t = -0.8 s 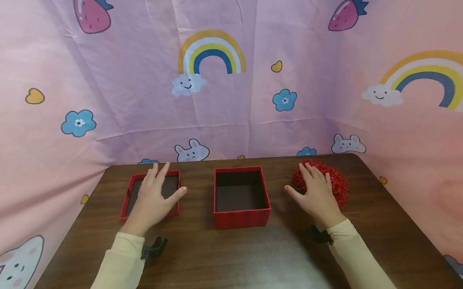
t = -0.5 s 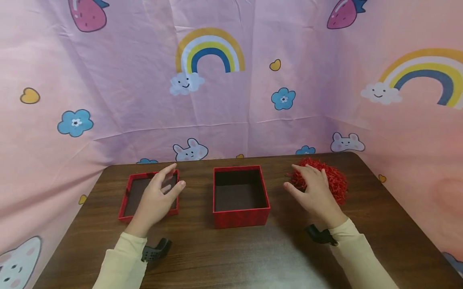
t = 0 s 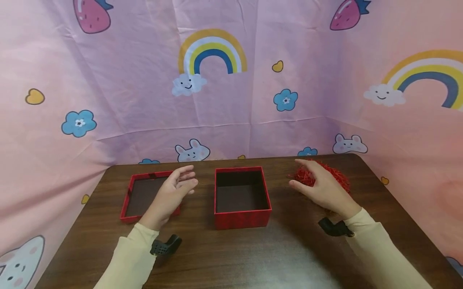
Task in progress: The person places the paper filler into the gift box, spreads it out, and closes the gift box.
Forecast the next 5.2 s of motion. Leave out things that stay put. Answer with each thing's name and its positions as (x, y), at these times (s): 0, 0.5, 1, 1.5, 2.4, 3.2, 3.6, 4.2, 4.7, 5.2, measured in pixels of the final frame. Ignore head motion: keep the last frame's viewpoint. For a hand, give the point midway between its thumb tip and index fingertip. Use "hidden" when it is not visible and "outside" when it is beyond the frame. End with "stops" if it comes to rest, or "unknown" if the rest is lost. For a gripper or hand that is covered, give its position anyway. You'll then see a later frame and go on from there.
clump of red shredded paper: (326, 179) (326, 179) (318, 181) (317, 180) (315, 181) (318, 170) (320, 162) (324, 146) (326, 142) (315, 144)
left hand: (189, 173) (201, 181) (209, 183) stops
right hand: (287, 171) (313, 165) (308, 176) (309, 173) (314, 174) (315, 158) (319, 150) (325, 136) (324, 132) (312, 135)

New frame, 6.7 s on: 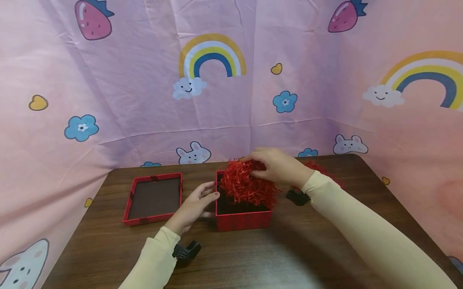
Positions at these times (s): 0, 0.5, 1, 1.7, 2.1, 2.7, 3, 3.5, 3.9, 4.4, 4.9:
clump of red shredded paper: (248, 183) (239, 193) (242, 196) (233, 198) (242, 197) (234, 198) (232, 200) (232, 199) (232, 200) (241, 199) (241, 199)
clump of red shredded paper: (318, 171) (318, 171) (318, 171) (318, 171) (318, 171) (318, 171) (318, 171) (318, 171) (318, 171) (318, 171) (317, 184)
right hand: (239, 169) (229, 183) (233, 188) (227, 201) (241, 184) (223, 203) (226, 203) (225, 199) (229, 200) (277, 174) (318, 180)

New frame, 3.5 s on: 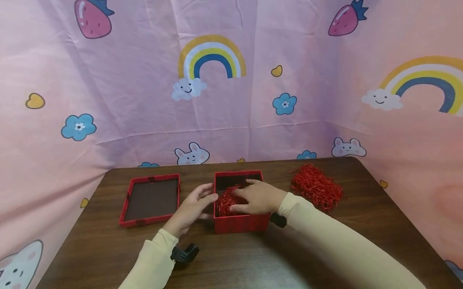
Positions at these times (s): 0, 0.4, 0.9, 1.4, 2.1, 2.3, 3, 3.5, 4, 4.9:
clump of red shredded paper: (231, 201) (231, 201) (240, 202) stops
clump of red shredded paper: (318, 187) (318, 187) (318, 187) (318, 188) (314, 187) (312, 188) (312, 188) (314, 186) (313, 183) (309, 180)
right hand: (224, 201) (227, 202) (276, 177) (317, 183) (307, 188) (307, 187) (309, 187) (310, 182) (309, 180) (305, 175)

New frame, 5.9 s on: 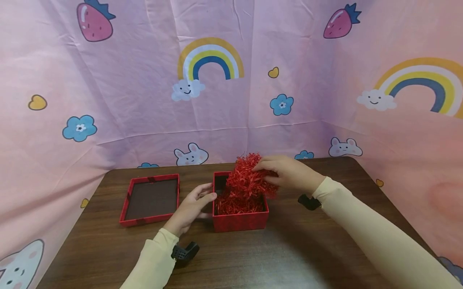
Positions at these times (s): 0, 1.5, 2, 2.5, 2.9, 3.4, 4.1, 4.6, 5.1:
clump of red shredded paper: (250, 178) (233, 194) (231, 196) (231, 197) (229, 198) (233, 197) (238, 197) stops
right hand: (251, 177) (229, 196) (225, 195) (222, 198) (221, 203) (229, 198) (258, 178) (252, 181) (256, 189)

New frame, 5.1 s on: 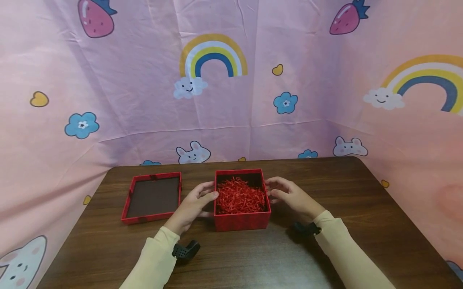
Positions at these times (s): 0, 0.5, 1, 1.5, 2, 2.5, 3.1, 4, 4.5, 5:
red gift box lid with ribbon bow: (153, 197) (153, 197) (153, 197) (153, 197) (153, 197) (153, 197) (153, 197) (153, 197) (155, 197) (164, 178)
left hand: (209, 187) (210, 188) (209, 187) (209, 187) (209, 187) (209, 188) (201, 179) (120, 188) (126, 194) (135, 178)
right hand: (258, 188) (263, 205) (260, 184) (248, 182) (255, 180) stops

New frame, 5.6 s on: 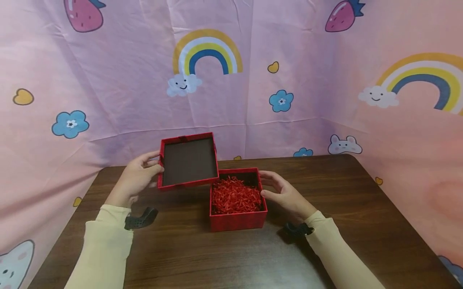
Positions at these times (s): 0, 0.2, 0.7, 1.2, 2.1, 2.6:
red gift box lid with ribbon bow: (188, 161) (204, 159) (234, 159) (240, 159) (238, 167) (239, 187)
left hand: (156, 158) (171, 154) (198, 154) (206, 152) (212, 176) (216, 205)
right hand: (251, 182) (252, 182) (260, 165) (261, 159) (256, 172) (253, 197)

